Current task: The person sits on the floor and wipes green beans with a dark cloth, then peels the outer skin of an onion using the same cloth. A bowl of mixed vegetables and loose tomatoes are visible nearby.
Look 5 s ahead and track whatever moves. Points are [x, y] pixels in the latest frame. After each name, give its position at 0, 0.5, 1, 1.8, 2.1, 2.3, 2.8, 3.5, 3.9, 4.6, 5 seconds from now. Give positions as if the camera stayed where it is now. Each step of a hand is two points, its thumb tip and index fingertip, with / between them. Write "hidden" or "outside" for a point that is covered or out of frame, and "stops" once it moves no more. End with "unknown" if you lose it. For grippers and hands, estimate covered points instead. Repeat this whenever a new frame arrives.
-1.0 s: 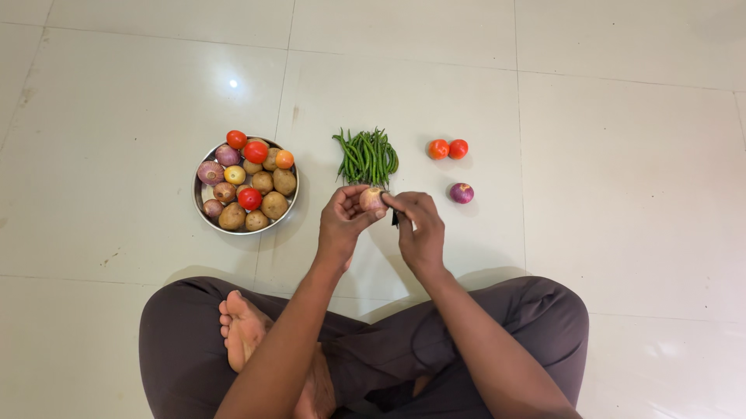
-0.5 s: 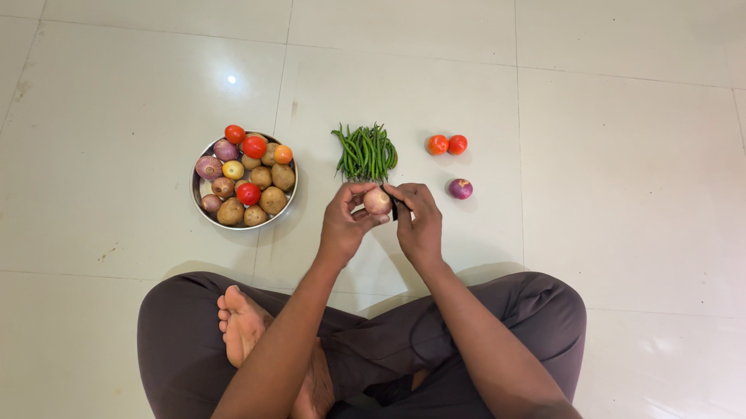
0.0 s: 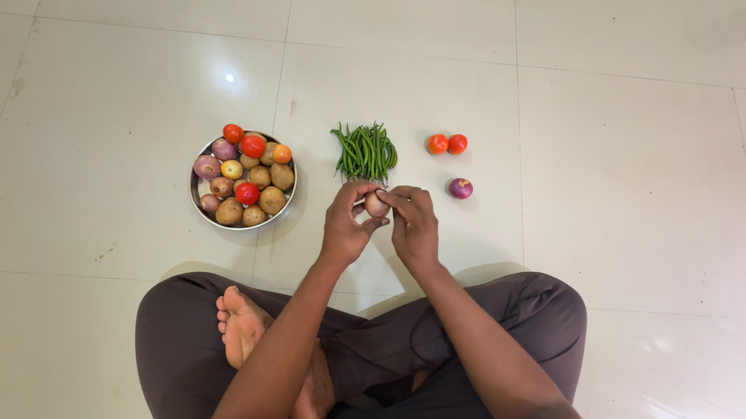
pale pink onion: [377, 204] [364, 191] [379, 201] [379, 204] [367, 196] [367, 193] [376, 200] [374, 194] [377, 196] [378, 200] [374, 189]
left hand: [387, 220]/[377, 187] [378, 205]/[358, 178] [388, 219]/[377, 185] [389, 224]/[381, 187] [376, 207]/[363, 181] [378, 208]/[366, 179] [379, 213]/[375, 179] [374, 201]/[375, 175] [382, 209]/[379, 179] [381, 211]/[378, 180] [371, 200]/[371, 178]

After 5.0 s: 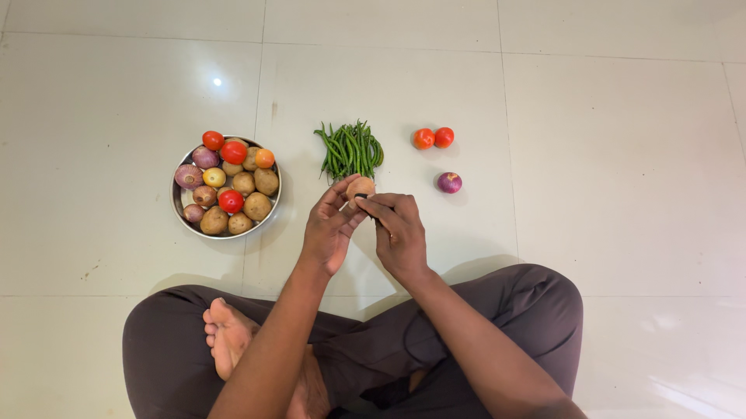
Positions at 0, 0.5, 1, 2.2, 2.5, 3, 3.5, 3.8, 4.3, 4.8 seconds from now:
pale pink onion: [360, 191] [364, 194] [374, 198] [371, 204] [365, 198] [375, 201] [370, 204] [374, 204] [375, 200] [364, 200]
small dark cloth: [364, 198] [382, 209] [393, 196] [390, 203] [391, 202] [393, 200] [388, 205] [393, 201] [393, 201] [370, 201]
left hand: [358, 203]/[357, 179] [361, 203]/[363, 178] [370, 215]/[371, 181] [376, 221]/[367, 184] [370, 215]/[364, 184] [372, 217]/[371, 184] [375, 221]/[368, 184] [374, 218]/[367, 188] [369, 211]/[369, 184] [374, 217]/[366, 182]
right hand: [378, 213]/[366, 198] [384, 210]/[371, 192] [396, 199]/[384, 178] [396, 202]/[376, 189] [390, 210]/[369, 196] [398, 197]/[382, 183] [392, 205]/[373, 194] [395, 198]/[379, 185] [401, 198]/[384, 188] [388, 214]/[368, 203]

